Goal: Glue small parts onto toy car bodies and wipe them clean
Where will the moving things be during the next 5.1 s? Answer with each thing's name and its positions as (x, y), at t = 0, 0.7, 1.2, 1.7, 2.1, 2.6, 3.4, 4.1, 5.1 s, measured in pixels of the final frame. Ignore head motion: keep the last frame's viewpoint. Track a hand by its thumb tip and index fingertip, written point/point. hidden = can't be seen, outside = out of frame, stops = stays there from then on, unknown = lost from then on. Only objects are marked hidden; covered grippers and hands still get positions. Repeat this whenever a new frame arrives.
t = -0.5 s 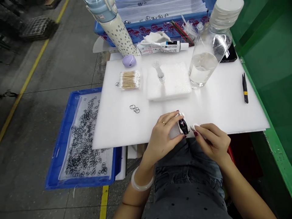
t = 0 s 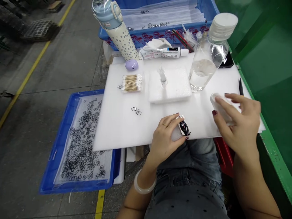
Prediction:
white wiping cloth: (221, 106) (227, 109) stops
bag of cotton swabs: (132, 83) (132, 83) (136, 81) (143, 120) (178, 132) (188, 128) (186, 141) (191, 134) (187, 130)
left hand: (184, 135)/(184, 120) (172, 139)/(175, 124) (139, 93)/(138, 70) (147, 125)/(148, 102) (180, 140)/(184, 118) (191, 137)/(187, 140) (187, 133)/(176, 146) (197, 146)/(194, 115) (190, 140)/(190, 109)
right hand: (214, 116)/(212, 105) (180, 129)/(183, 114) unknown

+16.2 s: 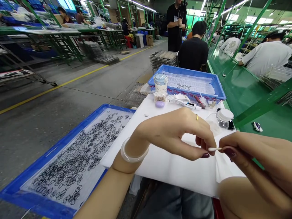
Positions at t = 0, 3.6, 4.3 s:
black and white toy car: (257, 127) (217, 165) (190, 179)
left hand: (206, 153)/(210, 163) (170, 170)/(173, 164) (186, 188)/(194, 171)
right hand: (228, 150)/(219, 154) (220, 169)/(219, 157) (180, 129)/(179, 133)

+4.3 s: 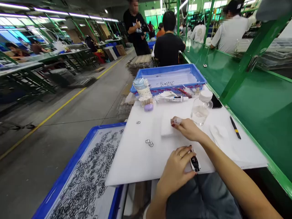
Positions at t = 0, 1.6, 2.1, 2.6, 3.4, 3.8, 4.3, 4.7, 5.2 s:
black and white toy car: (194, 162) (193, 154) (193, 154) (194, 162) (190, 149) stops
white wiping cloth: (221, 139) (221, 139) (221, 139) (221, 139) (219, 139) (260, 123) (207, 95) (226, 108) (259, 76)
glue syringe: (176, 122) hidden hidden (189, 113) (182, 111) stops
clear bottle with white cap: (202, 108) (202, 108) (202, 108) (202, 108) (202, 108) (202, 108) (201, 109) (225, 91) (234, 94)
left hand: (195, 171)/(197, 154) (194, 159)/(194, 150) (194, 159)/(194, 149) (195, 169)/(195, 153) (138, 147)/(143, 143) (146, 136)/(149, 138) (163, 151)/(167, 155) (160, 152)/(163, 151) (161, 151)/(164, 151)

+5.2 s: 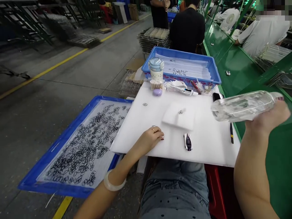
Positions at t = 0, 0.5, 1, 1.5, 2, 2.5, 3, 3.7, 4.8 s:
white wiping cloth: (276, 97) (253, 106) (203, 134) (204, 131) (204, 135) (204, 135) (201, 135) (203, 136) (211, 140)
clear bottle with white cap: (244, 106) (220, 108) stops
white foam block: (179, 116) (181, 116) (186, 117) (189, 113) (189, 112) (188, 112) (187, 114) stops
left hand: (162, 137)/(164, 138) (172, 126)/(171, 108) (177, 125)/(176, 113) (178, 123)/(176, 113) (178, 123)/(175, 116) (179, 123)/(173, 111) (178, 124)/(174, 111) (177, 124)/(176, 115) (163, 136)/(163, 137)
right hand: (274, 101)/(267, 98) (270, 97)/(264, 103) (201, 125)/(201, 130) (204, 121)/(204, 127) (205, 122)/(202, 127) (207, 122)/(204, 127) (203, 125)/(202, 130) (206, 127)/(203, 127) (223, 136)/(222, 143)

